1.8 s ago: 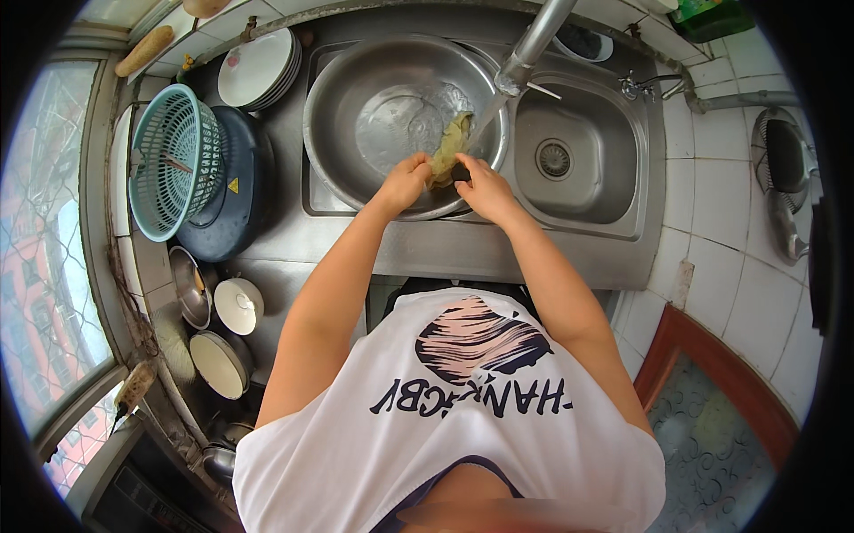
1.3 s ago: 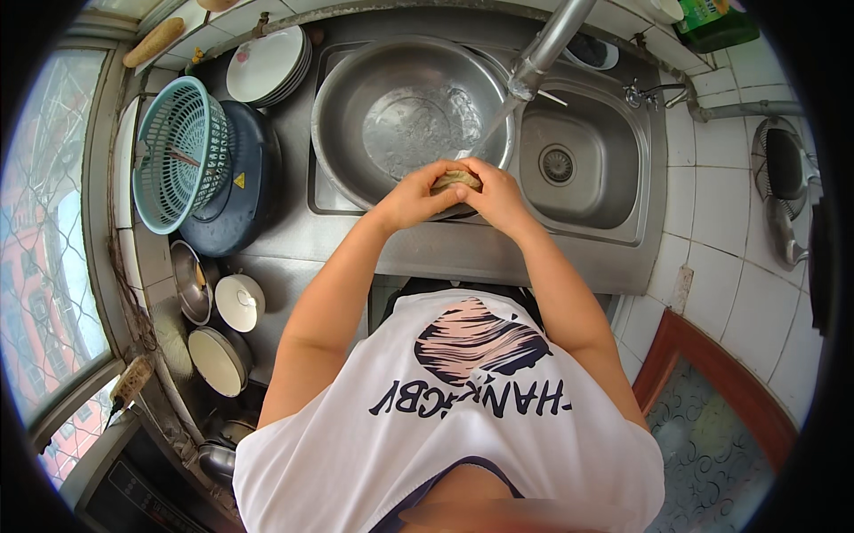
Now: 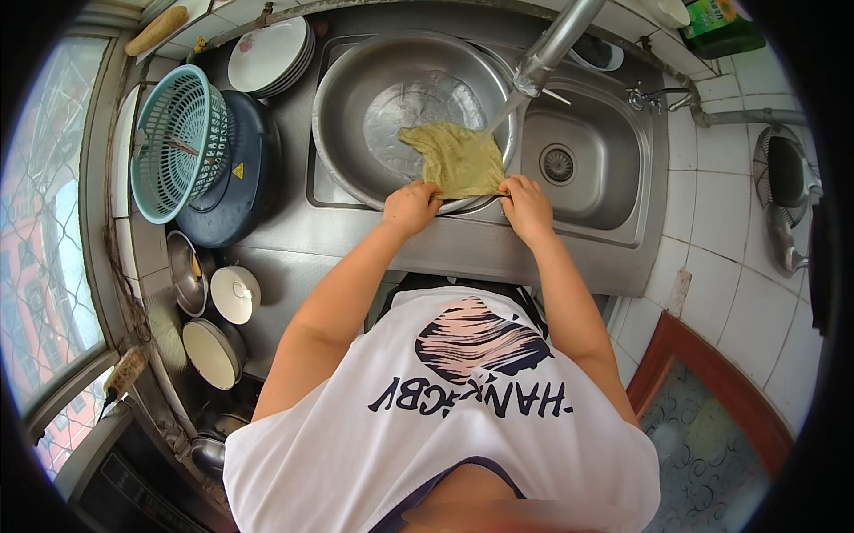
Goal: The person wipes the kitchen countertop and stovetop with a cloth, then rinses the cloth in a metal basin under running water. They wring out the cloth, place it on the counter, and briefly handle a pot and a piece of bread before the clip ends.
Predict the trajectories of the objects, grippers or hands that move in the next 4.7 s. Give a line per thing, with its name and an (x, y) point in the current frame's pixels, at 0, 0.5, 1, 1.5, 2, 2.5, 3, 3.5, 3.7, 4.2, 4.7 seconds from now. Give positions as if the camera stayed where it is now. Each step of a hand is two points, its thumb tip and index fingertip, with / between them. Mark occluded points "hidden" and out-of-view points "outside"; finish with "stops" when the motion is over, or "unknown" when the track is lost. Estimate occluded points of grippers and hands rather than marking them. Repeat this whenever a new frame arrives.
yellow-green cloth: (458, 159) (443, 149) (457, 135) (440, 130) (433, 143) (436, 119) (429, 131) (431, 149) (441, 151) (414, 117) (430, 130)
left hand: (436, 201)/(435, 193) (395, 153)/(392, 147) (446, 113)/(449, 92) (423, 188)/(420, 174) (388, 156)/(384, 149) (396, 110)/(395, 100) (430, 181)/(430, 174) (444, 193)/(440, 177) (418, 176)/(418, 163) (357, 95)/(365, 99) (417, 193)/(413, 179)
right hand: (504, 200)/(504, 189) (475, 184)/(480, 174) (476, 169)/(483, 158) (439, 178)/(443, 164) (453, 187)/(455, 183) (493, 163)/(485, 144) (434, 198)/(433, 167) (447, 181)/(443, 172) (452, 165)/(448, 156) (477, 152)/(470, 136) (433, 180)/(436, 162)

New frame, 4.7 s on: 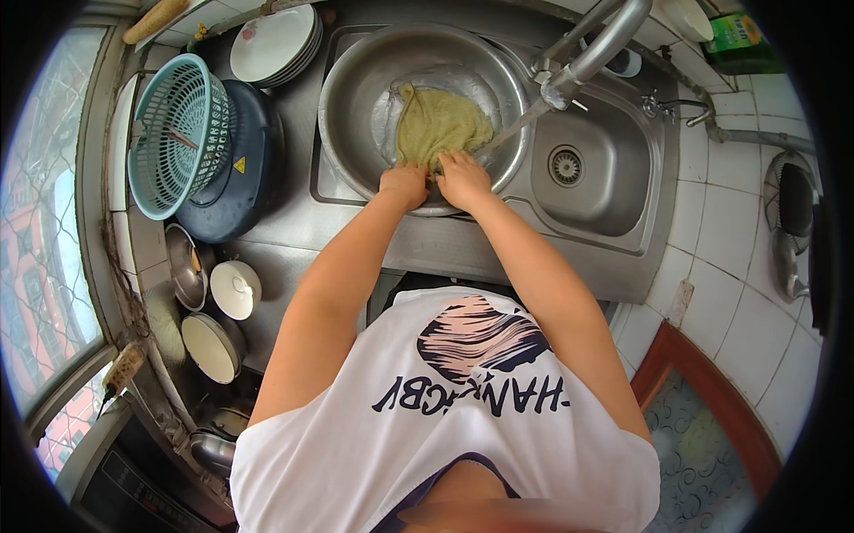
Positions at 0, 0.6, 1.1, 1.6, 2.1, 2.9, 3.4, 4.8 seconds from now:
yellow-green cloth: (439, 127) (404, 131) (431, 116) (430, 123) (408, 120) (432, 128) (405, 97) (417, 105)
left hand: (424, 190)/(420, 176) (364, 101)/(364, 97) (407, 86)/(401, 68) (419, 178)/(419, 163) (372, 112)/(374, 104) (429, 188)/(429, 174) (374, 73)/(375, 69) (383, 75)/(386, 68)
right hand: (441, 178)/(444, 159) (441, 179)/(440, 167) (451, 150)/(463, 124) (444, 180)/(444, 162) (443, 132)/(433, 126) (455, 179)/(452, 172) (441, 104)/(427, 93) (454, 126)/(455, 118)

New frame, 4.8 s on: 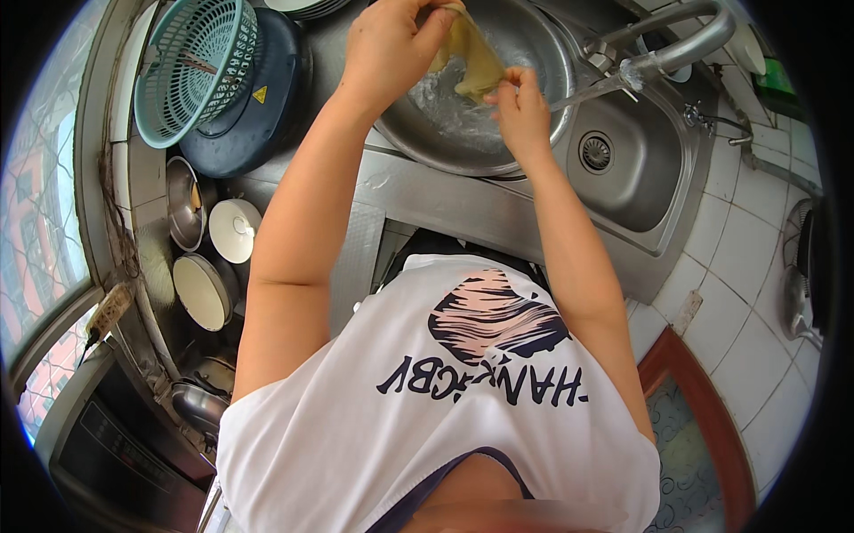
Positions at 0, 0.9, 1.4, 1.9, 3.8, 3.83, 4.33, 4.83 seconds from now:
yellow-green cloth: (470, 56) (469, 93) (480, 100) (504, 104) (448, 105) (450, 105) (473, 83) (439, 100)
metal faucet lever: (630, 95) (630, 95) (630, 95) (641, 84) stops
left hand: (445, 16)/(447, 9) (464, 147)/(460, 134) (520, 122)/(522, 113) (526, 127)/(528, 119) (439, 74)/(464, 82) (440, 73)/(464, 81) (441, 56)/(457, 65) (415, 75)/(439, 79)
right hand: (501, 86)/(501, 78) (491, 140)/(482, 134) (572, 113)/(558, 112) (607, 76)/(593, 74) (465, 91)/(459, 95) (467, 93)/(461, 94) (473, 85)/(483, 78) (425, 110)/(432, 92)

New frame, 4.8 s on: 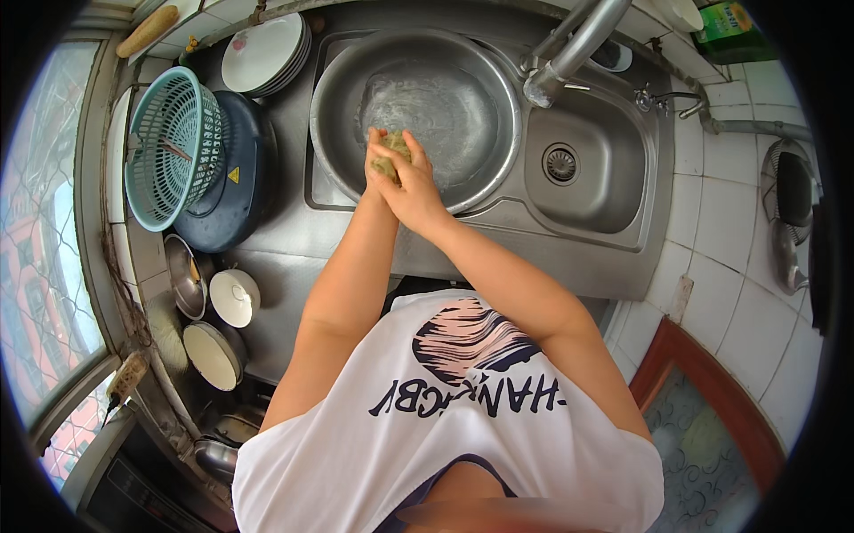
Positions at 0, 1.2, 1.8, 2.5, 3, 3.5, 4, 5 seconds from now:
yellow-green cloth: (391, 153) (420, 137) (424, 135) (438, 104) (429, 128) (432, 126) (440, 116) (460, 153)
left hand: (368, 133)/(390, 132) (374, 129)/(360, 118) (420, 181)/(417, 163) (394, 125)/(409, 127) (406, 175)/(402, 156) (413, 121)/(414, 119) (397, 124)/(416, 131) (477, 184)/(465, 162)
right hand: (377, 168)/(382, 148) (467, 134)/(476, 125) (454, 166)/(452, 158) (474, 69)/(471, 65) (453, 167)/(443, 149) (452, 122)/(444, 118) (453, 104)/(442, 101) (460, 116)/(452, 107)

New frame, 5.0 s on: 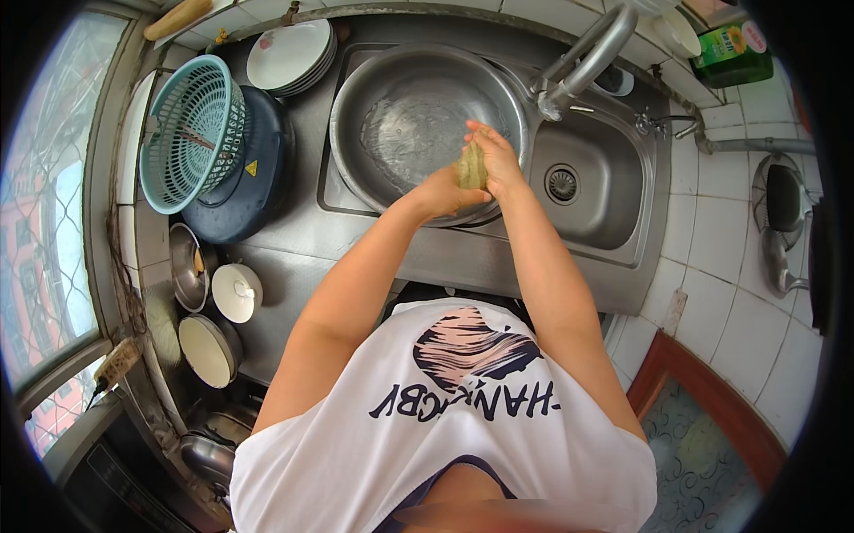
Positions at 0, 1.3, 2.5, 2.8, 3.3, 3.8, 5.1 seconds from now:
yellow-green cloth: (471, 167) (462, 178) (470, 173) (473, 181) stops
left hand: (486, 195)/(475, 175) (478, 199)/(469, 201) (474, 179)/(491, 189) (493, 202)/(489, 202) (484, 205)/(458, 192) (482, 178)/(492, 201) (489, 198)/(470, 187)
right hand: (473, 132)/(466, 123) (459, 146)/(458, 157) (467, 129)/(448, 118) (458, 146)/(448, 146) (460, 154)/(455, 156) (476, 128)/(464, 109) (469, 138)/(458, 137)

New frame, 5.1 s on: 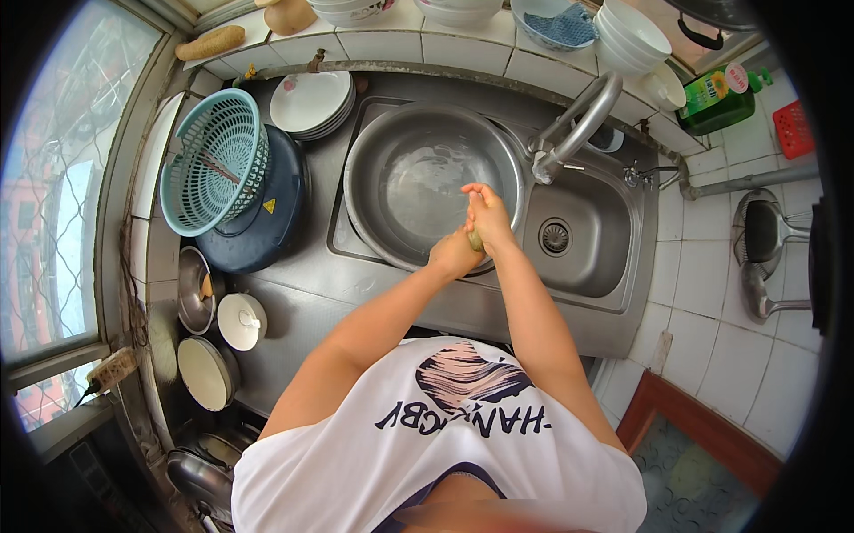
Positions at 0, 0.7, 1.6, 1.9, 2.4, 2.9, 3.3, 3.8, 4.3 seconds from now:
yellow-green cloth: (475, 239) (464, 244) (402, 225) (428, 234) (517, 259) (571, 299) (586, 331) (554, 341) (571, 343)
left hand: (486, 251)/(469, 239) (472, 254)/(454, 236) (382, 208)/(387, 208) (420, 248)/(415, 226) (507, 285)/(501, 259) (559, 301)/(549, 290) (561, 331)/(557, 314) (526, 286)/(526, 283) (545, 292)/(560, 287)
right hand: (470, 194)/(461, 193) (467, 201)/(460, 202) (438, 223)/(432, 213) (468, 218)/(461, 211) (527, 261)/(516, 244) (599, 301)/(579, 289) (632, 322)/(619, 310) (593, 362)/(588, 364) (627, 386)/(624, 377)

